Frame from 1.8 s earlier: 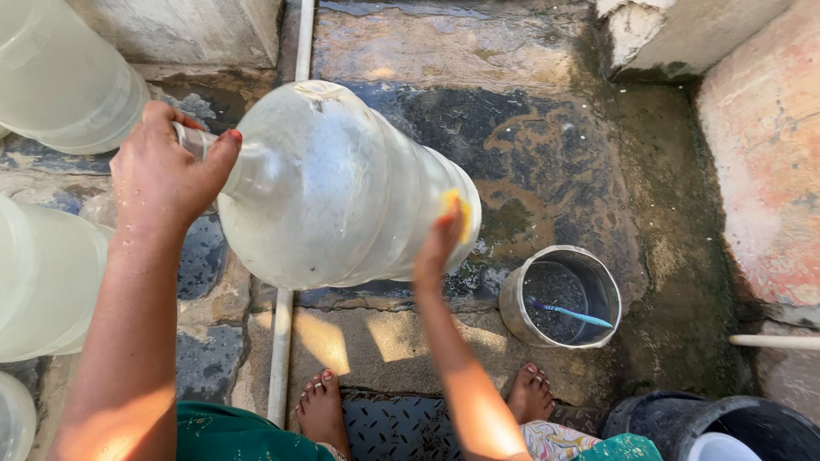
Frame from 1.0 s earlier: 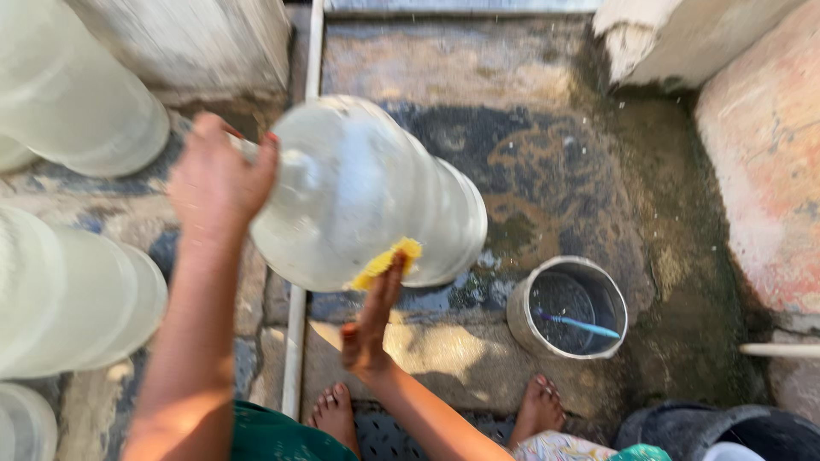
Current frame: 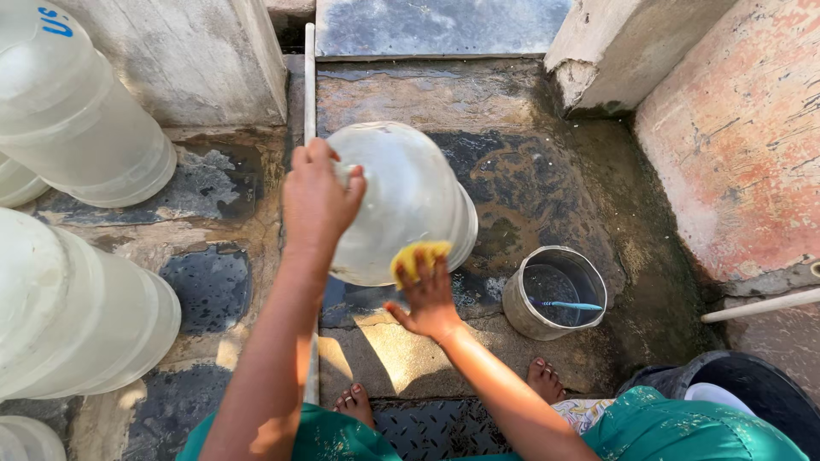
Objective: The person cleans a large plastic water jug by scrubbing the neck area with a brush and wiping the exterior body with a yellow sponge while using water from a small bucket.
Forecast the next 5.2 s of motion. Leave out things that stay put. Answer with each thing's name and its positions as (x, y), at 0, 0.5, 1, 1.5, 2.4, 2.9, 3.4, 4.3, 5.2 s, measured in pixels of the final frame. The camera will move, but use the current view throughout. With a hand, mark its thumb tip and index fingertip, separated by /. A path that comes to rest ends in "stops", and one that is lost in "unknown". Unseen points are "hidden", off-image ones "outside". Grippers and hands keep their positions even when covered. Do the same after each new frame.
large clear plastic water jug: (397, 205) (384, 192) (392, 200) (382, 197) (369, 203) (378, 205) (375, 202) (377, 194) (379, 213)
yellow sponge: (420, 260) (445, 229) (475, 253) (413, 207) (457, 246) (480, 245) (411, 190) (468, 240) (404, 188)
left hand: (357, 170)/(330, 161) (318, 169)/(292, 158) (317, 164)/(291, 167) (295, 159)/(278, 158) (265, 176)/(249, 179) (279, 172)/(249, 175) (283, 159)/(254, 161) (281, 157)/(272, 159) (276, 157)/(239, 167)
right hand: (385, 304)/(400, 259) (422, 257)/(443, 225) (508, 242)/(468, 245) (417, 250)/(412, 208) (437, 255)/(455, 240) (497, 228)/(462, 231) (421, 234)/(406, 198) (448, 254)/(469, 241) (427, 229)/(405, 192)

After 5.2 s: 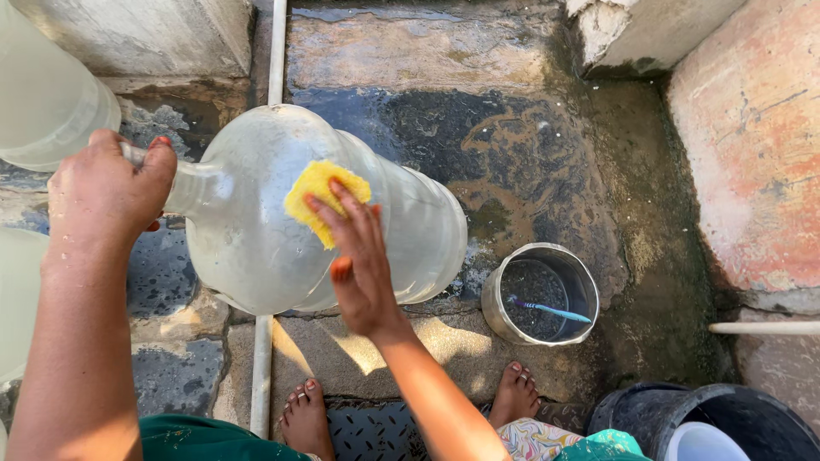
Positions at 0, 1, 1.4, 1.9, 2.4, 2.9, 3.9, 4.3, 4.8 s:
large clear plastic water jug: (320, 211) (318, 244) (308, 223) (324, 217) (322, 199) (318, 192) (313, 214) (311, 228) (313, 211)
yellow sponge: (325, 200) (278, 129) (311, 212) (405, 210) (451, 250) (373, 233) (357, 198) (289, 111) (397, 213)
left hand: (162, 145)/(118, 155) (210, 157)/(201, 154) (172, 153)/(161, 155) (175, 145)/(165, 146) (163, 137)/(151, 141) (191, 136)/(160, 144) (193, 152)/(155, 149) (197, 161)/(178, 163) (187, 159)/(169, 158)
right hand: (350, 261)/(332, 202) (270, 165)/(264, 153) (290, 224)/(303, 211) (407, 231)/(407, 198) (431, 263)/(460, 235) (325, 301)/(361, 236) (327, 271)/(352, 189) (253, 190)/(288, 132) (372, 263)/(391, 211)

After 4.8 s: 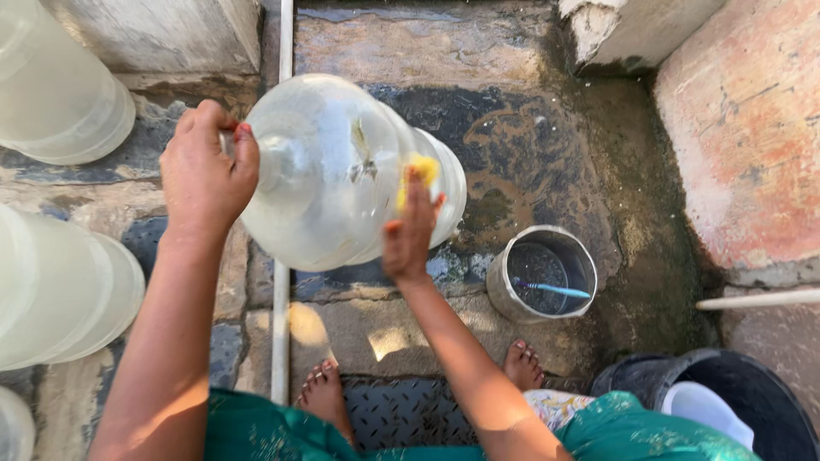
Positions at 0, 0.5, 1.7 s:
large clear plastic water jug: (348, 174) (335, 159) (330, 179)
yellow sponge: (418, 181) (376, 209) (459, 192)
left hand: (244, 126)/(229, 125) (210, 124)/(201, 127) (269, 142)/(238, 126)
right hand: (397, 225)/(411, 180) (357, 269)/(382, 215) (428, 191)/(451, 192)

